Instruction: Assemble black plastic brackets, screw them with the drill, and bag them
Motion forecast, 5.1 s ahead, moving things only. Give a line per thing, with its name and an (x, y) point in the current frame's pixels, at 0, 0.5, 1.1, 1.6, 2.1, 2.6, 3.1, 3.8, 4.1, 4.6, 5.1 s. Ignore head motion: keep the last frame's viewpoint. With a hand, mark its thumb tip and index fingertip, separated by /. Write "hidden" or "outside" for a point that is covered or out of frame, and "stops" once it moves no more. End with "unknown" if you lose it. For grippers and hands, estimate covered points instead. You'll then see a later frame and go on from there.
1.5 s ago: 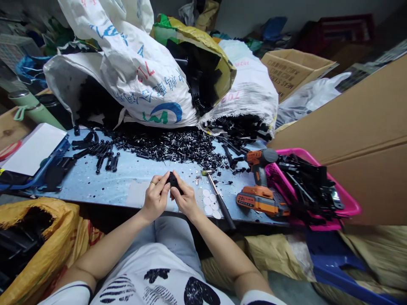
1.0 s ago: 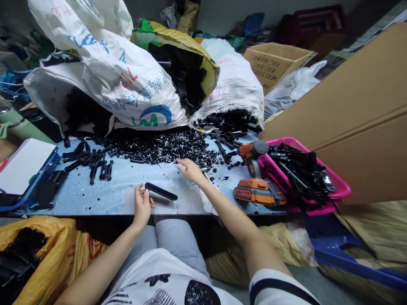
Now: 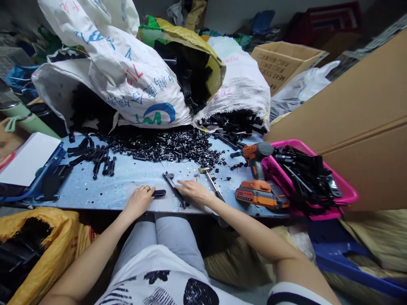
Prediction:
long black plastic arm: (175, 190) (172, 203) (167, 200) (179, 195) (178, 196) (178, 196) (185, 194) (186, 195) (187, 196) (186, 197) (183, 197)
left hand: (152, 196)/(156, 189) (157, 195)/(163, 189) (164, 205)/(161, 192) (163, 167)/(163, 162) (157, 161)/(157, 161) (162, 174)/(162, 168) (174, 172)/(175, 170) (142, 186)/(143, 182) (144, 189)/(146, 184) (145, 196)/(145, 186) (144, 194)/(147, 187)
right hand: (183, 191)/(174, 188) (177, 204)/(179, 199) (172, 203)/(176, 199) (181, 199)/(183, 193) (178, 163)/(177, 161) (175, 187)/(172, 184) (172, 195)/(168, 188) (173, 197)/(169, 189) (173, 198)/(169, 189) (160, 194)/(156, 182) (174, 198)/(169, 189)

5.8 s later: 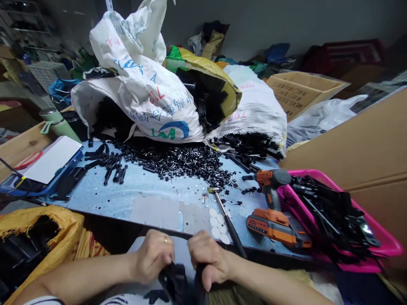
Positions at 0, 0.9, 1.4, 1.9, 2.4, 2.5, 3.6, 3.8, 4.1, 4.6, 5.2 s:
black plastic hinged bracket: (177, 282) (167, 177) stops
black plastic bracket base: hidden (207, 133) (187, 196) (189, 209) (174, 207) (174, 207) (171, 205) (173, 207) (166, 205) (161, 206) (159, 208)
short black plastic link: hidden hidden (118, 174) (137, 188) (163, 198) (163, 198) (166, 218) (166, 221) (161, 221) hidden hidden
long black plastic arm: hidden hidden hidden hidden hidden hidden hidden (242, 161) (240, 163) (182, 221) (179, 216)
left hand: (164, 254)/(170, 261) (155, 170)/(152, 163) (123, 178)/(120, 177) (141, 186)/(136, 186) (165, 201)/(166, 191) (165, 200)/(166, 190) (166, 207)/(175, 199) (169, 205)/(177, 201) (163, 205)/(169, 200) (173, 209)/(176, 203) (173, 219)/(174, 205)
right hand: (205, 290)/(197, 268) (209, 135)/(206, 137) (178, 210)/(180, 198) (190, 212)/(192, 199) (171, 198)/(168, 192) (171, 198)/(168, 192) (220, 159)/(220, 155) (237, 155)/(236, 156) (230, 156)/(233, 161) (188, 224)/(190, 220) (183, 217)/(186, 213)

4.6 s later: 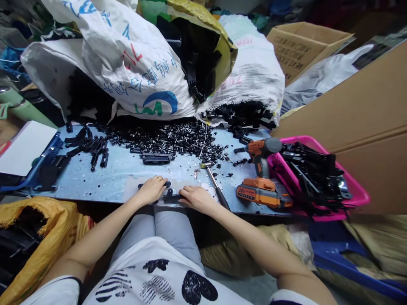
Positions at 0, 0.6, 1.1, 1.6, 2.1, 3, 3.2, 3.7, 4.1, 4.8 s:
black plastic bracket base: (155, 186) (151, 188) (152, 188) (158, 187) (158, 187) (160, 187) (160, 187) (167, 188) (170, 212) (166, 188)
long black plastic arm: (176, 197) (172, 193) (172, 191) (180, 192) (185, 190) (177, 192) (178, 192) (181, 192) hidden hidden
left hand: (166, 187)/(169, 181) (167, 196)/(166, 183) (169, 197)/(166, 186) (149, 143)/(154, 141) (137, 166)/(139, 165) (145, 186)/(148, 186) (145, 187)/(150, 184) (167, 197)/(168, 183) (164, 200)/(160, 203) (173, 201)/(170, 176)
right hand: (181, 199)/(184, 195) (176, 193)/(179, 190) (176, 193)/(180, 188) (181, 189)/(182, 184) (184, 143)/(182, 143) (173, 182)/(175, 186) (172, 184)/(174, 188) (178, 194)/(179, 184) (185, 216)/(191, 207) (177, 160)/(172, 155)

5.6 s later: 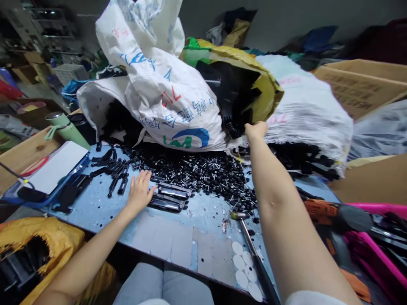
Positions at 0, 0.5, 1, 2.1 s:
black plastic bracket base: hidden (196, 228) (191, 243) (199, 227)
short black plastic link: hidden (123, 171) (129, 181) (155, 241)
left hand: (154, 186)/(150, 173) (136, 169)/(132, 169) (136, 181)/(133, 174) (160, 219)/(166, 227)

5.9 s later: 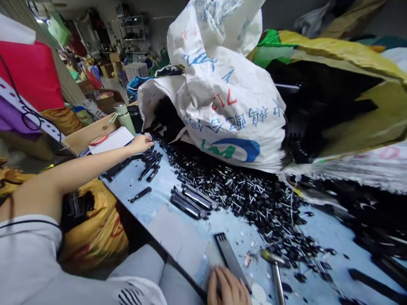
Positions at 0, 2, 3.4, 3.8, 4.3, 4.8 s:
black plastic bracket base: (231, 260) (241, 303) (221, 251) (223, 252) (203, 265) (197, 264)
short black plastic link: hidden hidden hidden (150, 170) (170, 216) (189, 235)
left hand: (153, 145)/(151, 143) (185, 296)/(193, 269) (158, 187)/(157, 181) (157, 163)/(157, 162) (171, 225)/(169, 224) (188, 252)/(191, 236)

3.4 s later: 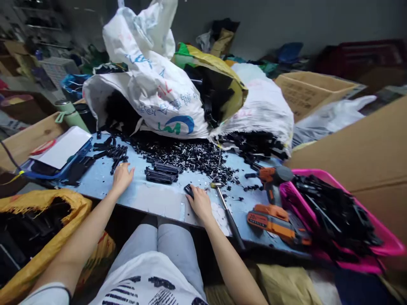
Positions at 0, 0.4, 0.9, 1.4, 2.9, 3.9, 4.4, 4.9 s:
black plastic bracket base: (191, 192) (192, 192) (183, 201) (179, 204) (177, 190) (175, 202) stops
short black plastic link: hidden (121, 161) (151, 186) (169, 192) hidden (162, 207) stops
left hand: (134, 169)/(132, 165) (127, 152)/(126, 151) (155, 186)/(153, 186) (171, 195)/(170, 189) (170, 189)/(174, 181) unknown
right hand: (188, 194)/(190, 187) (188, 192)/(190, 185) (182, 187)/(179, 189) (179, 188)/(175, 186) (174, 193)/(174, 179) unknown

